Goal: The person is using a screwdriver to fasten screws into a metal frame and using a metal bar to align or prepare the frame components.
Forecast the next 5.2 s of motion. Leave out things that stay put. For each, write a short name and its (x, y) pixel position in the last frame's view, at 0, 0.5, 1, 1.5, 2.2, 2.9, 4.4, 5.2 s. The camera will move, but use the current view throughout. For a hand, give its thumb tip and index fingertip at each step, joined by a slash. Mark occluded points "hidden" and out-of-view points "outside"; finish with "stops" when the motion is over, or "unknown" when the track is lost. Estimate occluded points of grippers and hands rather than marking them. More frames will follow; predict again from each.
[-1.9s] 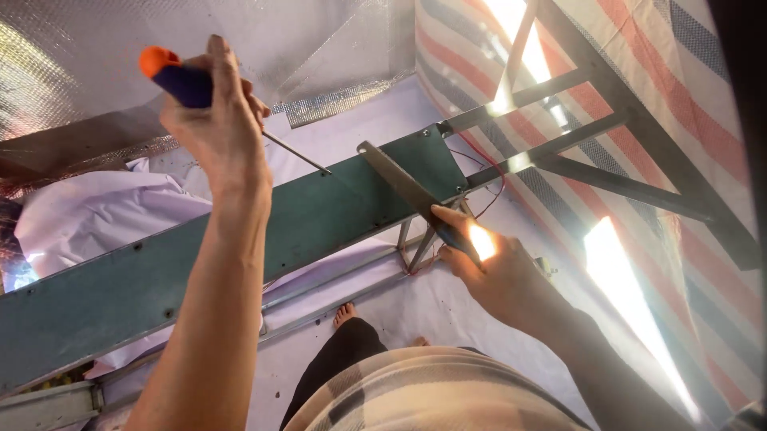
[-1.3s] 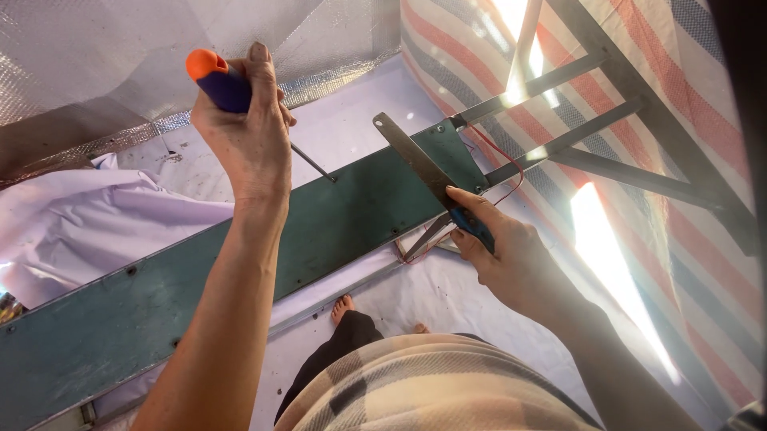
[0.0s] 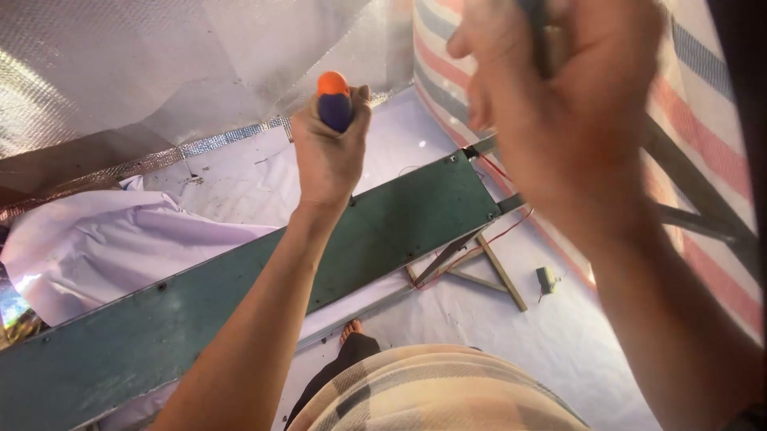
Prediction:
screwdriver with orange and blue handle: (336, 111) (339, 116) (356, 123) (355, 117) (345, 55) (338, 83) (356, 92) (410, 113)
flat metal blade with blue handle: (536, 24) (333, 76) outside (342, 41) (541, 140) (471, 194) (494, 116) (562, 60)
left hand: (366, 98)/(362, 114) (369, 115)/(355, 134) (379, 119)/(377, 113) (372, 118)/(368, 129) (387, 40)/(395, 37) (380, 70)/(380, 63) (390, 78)/(394, 78) (437, 112)/(439, 110)
right hand: outside (388, 157)/(361, 92) (406, 57)/outside (448, 166)/(440, 119) (530, 234)/(554, 165) (479, 265)/(486, 211) (490, 193)/(488, 112) (519, 106)/outside

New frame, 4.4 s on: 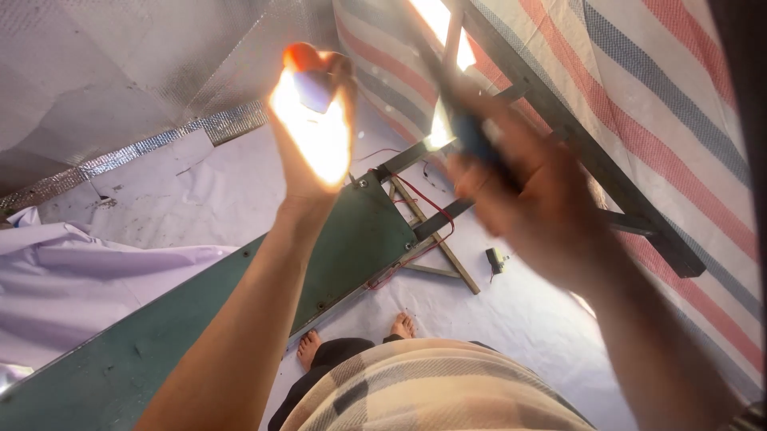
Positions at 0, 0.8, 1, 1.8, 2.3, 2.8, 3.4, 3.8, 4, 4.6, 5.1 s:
screwdriver with orange and blue handle: (313, 89) (369, 107) (376, 108) (111, 239) outside (72, 337) (269, 313) (237, 349) (136, 387) outside outside
flat metal blade with blue handle: (453, 102) (513, 42) (490, 51) (456, 194) (238, 303) (275, 292) (402, 277) (387, 275) (330, 278) outside outside
left hand: (346, 73)/(350, 72) (396, 104)/(398, 102) (401, 105)/(398, 94) (162, 190)/(168, 179) outside (120, 296)/(129, 284) (303, 291)/(306, 286) (281, 318)/(282, 312) (195, 347)/(201, 335) outside outside
right hand: (458, 177)/(446, 99) (477, 90)/outside (487, 109)/(468, 23) (465, 251)/(463, 198) (321, 363)/(273, 303) (333, 371)/(308, 302) (437, 354)/(425, 291) (426, 342)/(408, 287) (376, 349)/(355, 290) outside outside/(9, 356)

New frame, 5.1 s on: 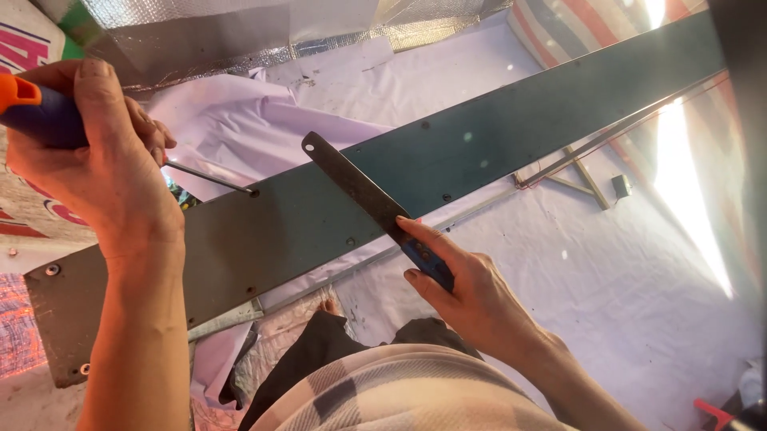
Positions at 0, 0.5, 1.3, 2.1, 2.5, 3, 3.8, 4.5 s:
screwdriver with orange and blue handle: (58, 120) (151, 171) (187, 75) (234, 99) (248, 90) (249, 100) (231, 154) (252, 176)
flat metal blade with blue handle: (375, 205) (380, 191) (363, 32) outside outside outside (386, 182) (410, 185)
left hand: (94, 71)/(89, 81) (204, 126)/(192, 120) (243, 43)/(245, 77) (274, 76)/(269, 107) (284, 72)/(271, 114) (295, 76)/(285, 117) (274, 154)/(275, 160) (271, 186)/(244, 156)
right hand: (413, 277)/(400, 220) (414, 264)/(402, 209) (384, 128)/(377, 19) (334, 61)/outside (314, 99)/outside (388, 44)/outside (409, 262)/(403, 202) (424, 261)/(423, 201)

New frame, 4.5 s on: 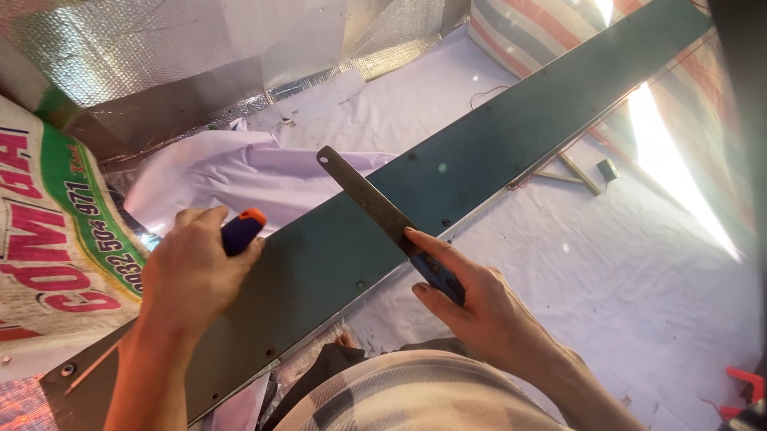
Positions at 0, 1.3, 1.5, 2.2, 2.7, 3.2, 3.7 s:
screwdriver with orange and blue handle: (237, 237) (278, 250) (283, 247) (267, 247) (244, 239) (269, 288) (352, 346)
flat metal blade with blue handle: (389, 220) (355, 232) (360, 228) (346, 233) (348, 210) (364, 256) (422, 285)
left hand: (257, 244)/(226, 219) (273, 269)/(269, 257) (272, 271)/(265, 260) (270, 262)/(258, 257) (267, 251)/(246, 234) (290, 305)/(279, 278) (370, 361)/(346, 328)
right hand: (417, 293)/(405, 234) (378, 290)/(382, 275) (372, 280)/(376, 273) (380, 288)/(377, 275) (381, 275)/(378, 251) (405, 321)/(401, 288) (470, 348)/(462, 321)

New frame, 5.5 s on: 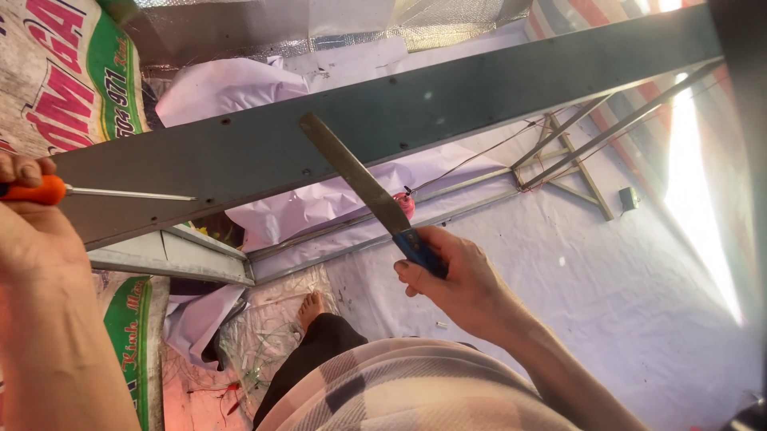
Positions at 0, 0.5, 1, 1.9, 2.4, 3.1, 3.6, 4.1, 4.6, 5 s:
screwdriver with orange and blue handle: (48, 190) (81, 168) (125, 74) (118, 92) (139, 93) (164, 86) (165, 93) (166, 92) (110, 95) outside
flat metal blade with blue handle: (375, 195) (359, 183) (180, 20) (100, 34) outside outside outside outside outside (399, 194)
left hand: outside outside/(19, 132) (155, 42)/(155, 75) (168, 70)/(166, 99) (183, 68)/(180, 107) (205, 78)/(195, 110) (205, 73)/(191, 120) (209, 75)/(187, 125) (160, 69)/(161, 106) outside
right hand: (401, 270)/(401, 255) (382, 256)/(385, 244) (253, 153)/(246, 100) (220, 141)/(226, 124) outside (148, 57)/(172, 49) outside (223, 79)/(208, 42) (335, 91)/(324, 79) (427, 262)/(421, 254)

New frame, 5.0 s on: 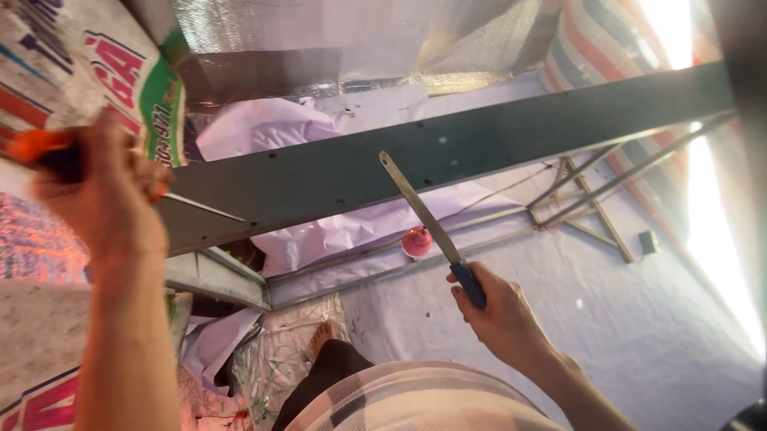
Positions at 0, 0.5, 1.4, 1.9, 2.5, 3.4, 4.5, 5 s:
screwdriver with orange and blue handle: (69, 158) (111, 283) (472, 212) (512, 202) (517, 243) hidden (570, 343) (562, 330)
flat metal blade with blue handle: (434, 230) (455, 248) (574, 372) (595, 394) (588, 391) (480, 387) (461, 410) (447, 430)
left hand: (109, 111)/(105, 144) (157, 249)/(144, 264) (492, 229)/(474, 235) (514, 223)/(520, 207) (514, 263)/(518, 258) unknown
right hand: (458, 295)/(452, 287) (474, 316)/(469, 303) outside outside outside (461, 416)/(468, 416) outside outside

